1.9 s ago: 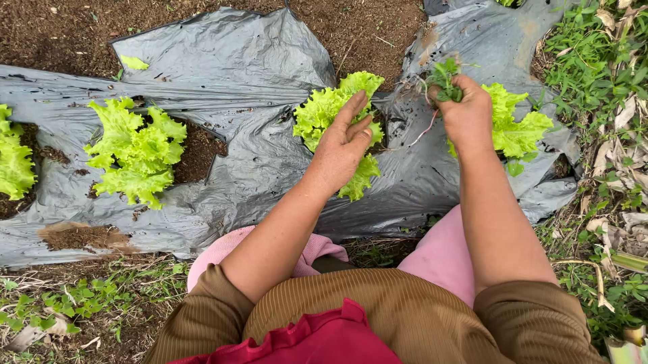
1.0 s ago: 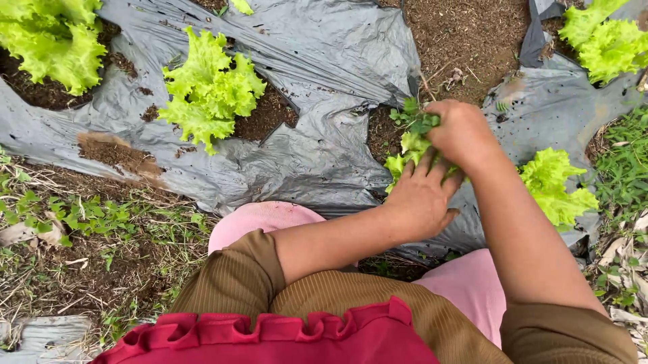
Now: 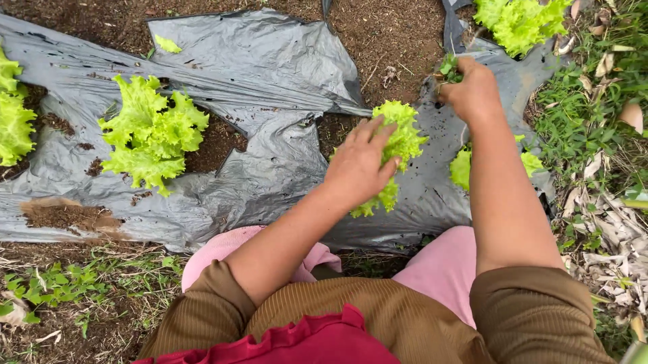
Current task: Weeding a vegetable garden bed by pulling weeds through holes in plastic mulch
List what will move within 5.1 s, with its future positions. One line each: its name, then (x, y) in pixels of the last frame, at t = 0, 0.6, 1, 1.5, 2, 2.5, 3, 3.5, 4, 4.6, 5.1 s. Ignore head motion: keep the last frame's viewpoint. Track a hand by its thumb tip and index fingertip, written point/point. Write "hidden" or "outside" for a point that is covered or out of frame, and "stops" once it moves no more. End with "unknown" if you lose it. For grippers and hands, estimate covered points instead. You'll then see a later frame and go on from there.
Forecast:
leafy weed bunch with long pale root: (449, 70) (384, 257) stops
small bunch of green weed sprigs: hidden (527, 205) (520, 209) (512, 213) (506, 217) (522, 215) (533, 200) (545, 185) (533, 154) (530, 193) (519, 193)
left hand: (399, 159)/(393, 125) (386, 135)/(392, 117) (443, 220)/(458, 214) (434, 195)/(447, 193) (435, 217)/(446, 213) (423, 216)/(432, 209) (415, 224)/(424, 212) stops
right hand: (437, 92)/(444, 71) (393, 269)/(385, 231) (482, 185)/(510, 182) (468, 197)/(480, 193) (490, 217)/(491, 213) (503, 213)/(503, 212) (470, 190)/(484, 178) (531, 179)/(531, 184) (520, 171)/(520, 146) (515, 195)/(515, 193) (490, 187)/(495, 190)

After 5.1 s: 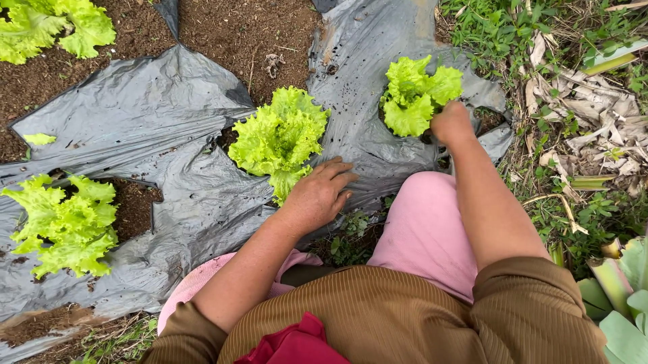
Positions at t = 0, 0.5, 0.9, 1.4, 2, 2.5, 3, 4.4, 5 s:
small bunch of green weed sprigs: (445, 119) (427, 128) (411, 135) (380, 105) (390, 96) (493, 103) hidden hidden hidden
left hand: (350, 192)/(355, 177) (350, 191)/(355, 176) (351, 190)/(356, 176) (337, 169)/(338, 145) (344, 173)/(346, 152) stops
right hand: (435, 119)/(442, 119) (433, 115)/(439, 107) (398, 146)/(405, 146) (366, 117)/(368, 110) (386, 101)/(390, 89) (482, 91)/(488, 86) (439, 122)/(443, 105) (397, 129)/(406, 118) (400, 135)/(411, 125)

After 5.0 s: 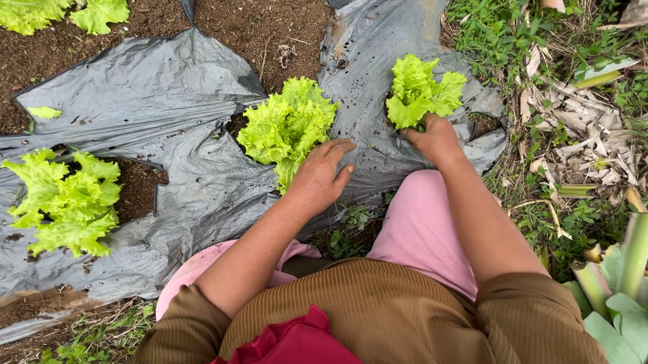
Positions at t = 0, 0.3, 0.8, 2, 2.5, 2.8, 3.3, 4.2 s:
small bunch of green weed sprigs: hidden hidden (347, 117) (521, 71) (575, 28) (524, 102) (474, 113) (526, 55)
left hand: (352, 165)/(356, 145) (324, 164)/(335, 140) (172, 341)/outside (243, 345)/(169, 360) (241, 353)/outside (374, 207)/(370, 206) (471, 63)/(465, 51) (492, 83)/(462, 47)
right hand: (404, 133)/(415, 124) (385, 119)/(409, 113) (347, 125)/(348, 113) (505, 102)/(516, 86) (578, 55)/(578, 33) (524, 111)/(516, 103) (472, 121)/(473, 115) (527, 73)/(514, 71)

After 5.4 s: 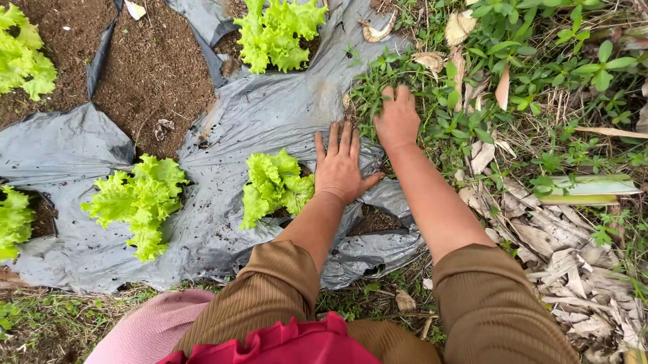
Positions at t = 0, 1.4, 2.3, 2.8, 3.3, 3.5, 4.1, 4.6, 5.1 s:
weed bunch with long thin stem: (373, 86) (373, 86) (373, 86) (387, 102) (401, 118) (401, 113) (401, 96) (411, 94) (400, 124)
left hand: (382, 178)/(355, 132) (403, 131)/(382, 105) (385, 99)/(395, 84) (396, 100)/(376, 75) (400, 130)/(389, 109) (409, 107)/(394, 68) (398, 102)/(392, 88) (404, 105)/(410, 88) (392, 131)/(394, 120)
right hand: (372, 109)/(388, 93) (426, 176)/(444, 166) (431, 177)/(444, 169) stops

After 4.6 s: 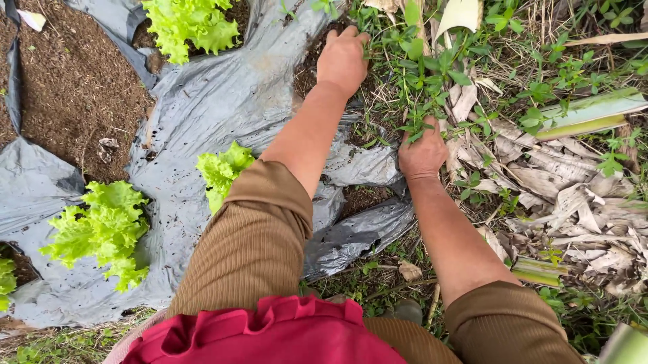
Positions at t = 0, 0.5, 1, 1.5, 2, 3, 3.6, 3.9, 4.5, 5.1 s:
weed bunch with long thin stem: (364, 47) (355, 88) (352, 17) (297, 15) (338, 82) (363, 96) (351, 112) (346, 118) (370, 191) (318, 238)
tuft of leafy green weeds: (414, 126) (414, 126) (415, 130) (416, 127) (414, 128) (414, 123) (414, 122) (414, 122) (411, 123) (408, 174)
left hand: (363, 61)/(365, 39) (352, 95)/(353, 81) (350, 33)/(345, 19) (299, 32)/(288, 6) (321, 84)/(327, 69) (360, 106)/(354, 95) (378, 130)/(377, 116) (345, 116)/(337, 110) (354, 169)/(353, 164) (337, 193)/(324, 182)
right hand: (412, 132)/(425, 120) (411, 133)/(425, 119) (412, 130)/(424, 121) (412, 127)/(423, 120) (409, 128)/(421, 121) (411, 126)/(421, 119) (413, 121)/(425, 113) (410, 124)/(421, 115) (409, 125)/(421, 115) (395, 185)/(405, 179)

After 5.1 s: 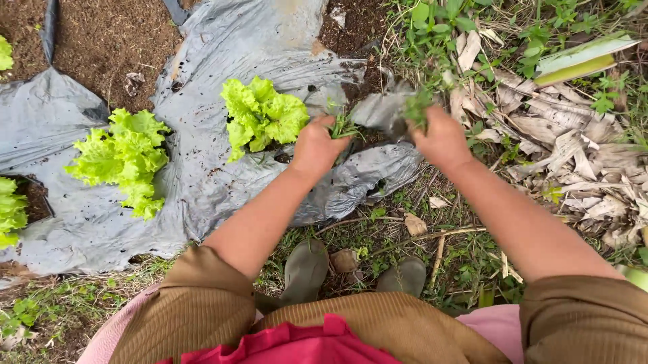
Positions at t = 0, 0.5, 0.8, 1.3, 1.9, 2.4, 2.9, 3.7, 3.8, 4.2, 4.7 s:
weed bunch with long thin stem: (342, 125) (335, 130) (336, 133) (332, 133) (333, 130) (503, 111) hidden hidden hidden hidden hidden
tuft of leafy green weeds: (417, 107) (441, 83) (366, 140) (396, 119) (412, 158) (538, 102) hidden hidden hidden hidden hidden
left hand: (349, 134)/(336, 126) (339, 141)/(326, 127) (340, 144)/(327, 128) (340, 142)/(328, 128) (340, 141)/(328, 127) (532, 133)/(493, 114) (281, 69)/(246, 34) (206, 112)/(180, 80) (207, 110)/(181, 80) (210, 107)/(180, 77) (208, 112)/(177, 78)
right hand: (406, 117)/(414, 115) (426, 109)/(436, 101) (371, 152)/(377, 132) (386, 140)/(397, 129) (408, 178)/(415, 167) (506, 121)/(521, 114) (461, 105)/(462, 89) outside outside outside (347, 72)/(349, 66)

